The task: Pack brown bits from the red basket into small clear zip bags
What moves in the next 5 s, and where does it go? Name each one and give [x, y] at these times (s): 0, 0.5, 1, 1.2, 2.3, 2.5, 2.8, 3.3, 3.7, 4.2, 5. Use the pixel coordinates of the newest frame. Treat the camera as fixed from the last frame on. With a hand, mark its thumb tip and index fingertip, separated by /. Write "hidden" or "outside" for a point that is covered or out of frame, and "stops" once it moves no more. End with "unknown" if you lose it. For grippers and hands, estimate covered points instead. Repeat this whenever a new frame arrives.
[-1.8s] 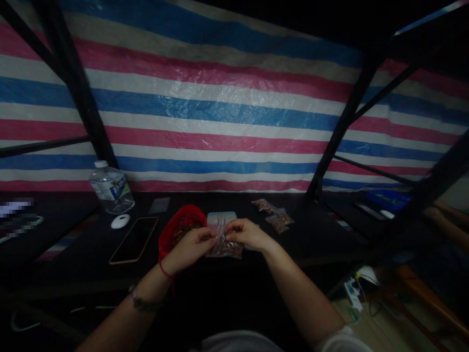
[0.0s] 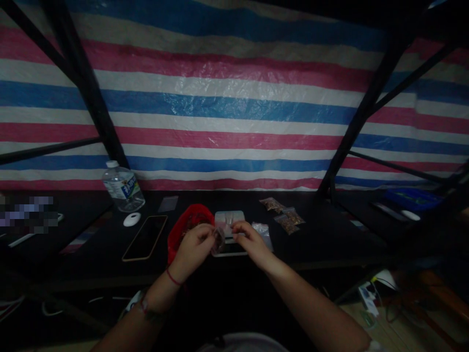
small clear zip bag of brown bits: [222, 237] [207, 228] [192, 231] [189, 233] [213, 217] [205, 226] [215, 216] [260, 235] hidden hidden hidden
small clear zip bag of brown bits: [287, 223] [287, 223] [287, 223] [287, 223] [287, 223] [287, 223] [287, 223] [287, 223] [287, 223] [287, 223] [281, 214]
left hand: [214, 236]/[215, 246] [194, 227]/[195, 235] [178, 258]/[182, 265] [175, 253]/[183, 258] unknown
right hand: [235, 238]/[235, 236] [222, 225]/[222, 220] [197, 216]/[194, 215] [194, 218]/[190, 218] [223, 213]/[227, 209] [216, 219]/[218, 216] [226, 214]/[225, 210] [270, 241]/[264, 234] [262, 238]/[262, 224] [268, 233]/[269, 221] [279, 219]/[278, 212]

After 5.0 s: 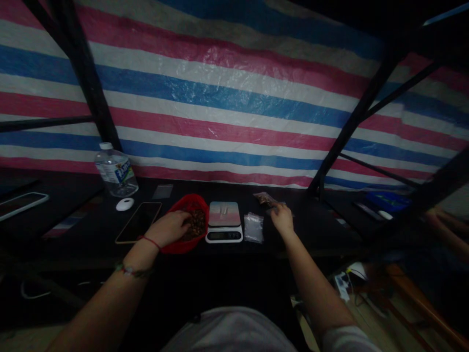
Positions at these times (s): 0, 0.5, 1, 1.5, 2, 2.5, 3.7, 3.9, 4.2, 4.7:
small clear zip bag of brown bits: [273, 207] [271, 206] [222, 223] [229, 234] [225, 235] [212, 218] [182, 201] [182, 203] [210, 194] [254, 226]
left hand: [191, 225]/[194, 222] [197, 215]/[199, 215] [218, 228]/[214, 234] [226, 235]/[224, 243] [219, 237]/[217, 245] [198, 216]/[199, 222] [172, 218]/[176, 219] [179, 220]/[185, 220] [197, 227]/[202, 224] [196, 227]/[194, 225]
right hand: [271, 212]/[270, 206] [272, 205]/[270, 202] [227, 215]/[229, 209] [220, 245]/[224, 244] [231, 234]/[234, 242] [220, 226]/[218, 216] [196, 194]/[190, 193] [198, 192]/[192, 192] [228, 188]/[226, 188] [256, 234]/[252, 232]

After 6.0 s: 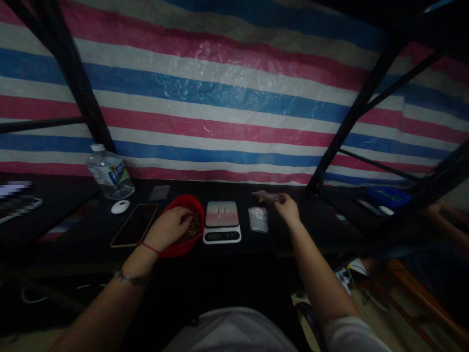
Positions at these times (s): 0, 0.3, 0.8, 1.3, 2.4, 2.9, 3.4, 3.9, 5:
small clear zip bag of brown bits: [273, 198] [219, 220] [215, 230] [220, 239] [183, 206] [177, 209] [189, 210] [257, 199] hidden
left hand: [193, 218]/[194, 217] [207, 219]/[207, 227] [214, 228]/[211, 237] [221, 235]/[215, 248] [164, 210]/[170, 204] [175, 219]/[180, 210] [181, 210]/[183, 208] [196, 218]/[200, 214] [198, 220]/[202, 221]
right hand: [275, 203]/[277, 194] [229, 226]/[218, 206] [215, 239]/[214, 234] [222, 239]/[221, 247] [189, 200]/[190, 195] [182, 198]/[177, 199] [198, 210]/[198, 198] [259, 204]/[262, 194] [257, 200]/[264, 190]

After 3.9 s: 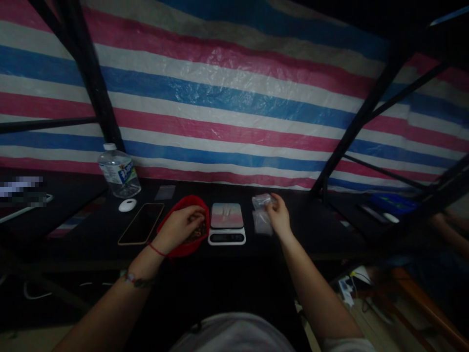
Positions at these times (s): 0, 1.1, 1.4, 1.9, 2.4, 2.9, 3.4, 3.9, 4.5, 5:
small clear zip bag of brown bits: hidden [264, 196] [259, 199] [243, 196] [225, 225] [227, 234] [227, 241] [219, 228] [196, 204] [187, 212]
left hand: [204, 218]/[207, 214] [206, 220]/[209, 221] [207, 220]/[210, 222] [210, 217]/[211, 217] [217, 227]/[216, 226] [225, 234]/[222, 240] [228, 240]/[225, 247] [208, 225]/[207, 234] [178, 211]/[179, 216] [181, 220]/[185, 205]
right hand: [265, 206]/[268, 197] [261, 202]/[268, 193] [264, 204]/[263, 197] [250, 200]/[247, 187] [232, 228]/[225, 214] [226, 241]/[229, 241] [228, 242]/[229, 252] [226, 228]/[224, 219] [206, 202]/[206, 199] [193, 201]/[189, 202]

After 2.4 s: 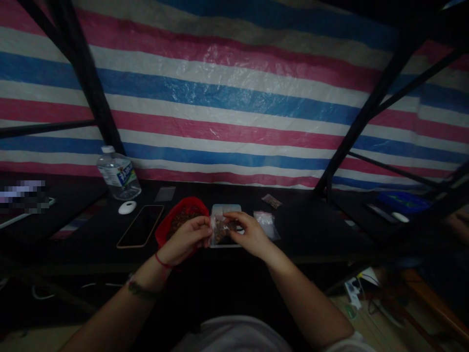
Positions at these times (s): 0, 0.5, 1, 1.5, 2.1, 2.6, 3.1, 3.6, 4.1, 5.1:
small clear zip bag of brown bits: [223, 228] [225, 237] [226, 244] [217, 231] [194, 206] [185, 214] [186, 214] [186, 206] [192, 205] [273, 223]
left hand: [215, 230]/[214, 229] [223, 238]/[221, 243] [227, 244]/[224, 250] [206, 227]/[205, 237] [176, 214]/[177, 218] [179, 223]/[184, 207] [184, 223]/[181, 201] [182, 217]/[184, 205] [186, 211]/[180, 194] [266, 222]/[271, 219]
right hand: [231, 231]/[223, 216] [224, 244]/[228, 244] [227, 245]/[228, 256] [225, 231]/[223, 221] [204, 204]/[205, 201] [191, 203]/[188, 204] [194, 201]/[190, 201] [198, 202]/[191, 193] [204, 200]/[203, 199] [277, 222]/[276, 218]

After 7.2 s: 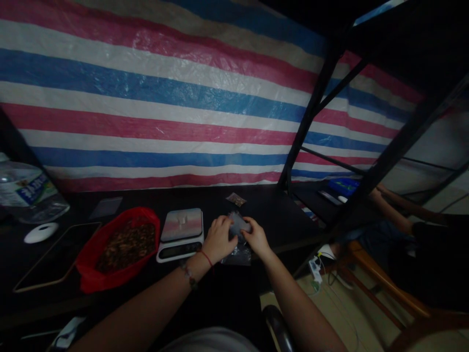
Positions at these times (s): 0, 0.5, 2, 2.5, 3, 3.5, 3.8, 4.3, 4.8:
stack of empty clear zip bags: [239, 228] [238, 232] [243, 236] [244, 236] [247, 234] [240, 228] [239, 232] [241, 236] [242, 228]
left hand: [233, 236]/[232, 224] [231, 235]/[230, 226] [236, 238]/[233, 230] [235, 235]/[245, 223] [235, 230]/[244, 224] unknown
right hand: [244, 231]/[243, 219] [244, 231]/[241, 224] [247, 243]/[246, 226] [250, 235]/[245, 232] [253, 232]/[249, 230] [251, 225]/[246, 222] [247, 233]/[242, 229] [241, 242]/[239, 229] [245, 234]/[245, 224]

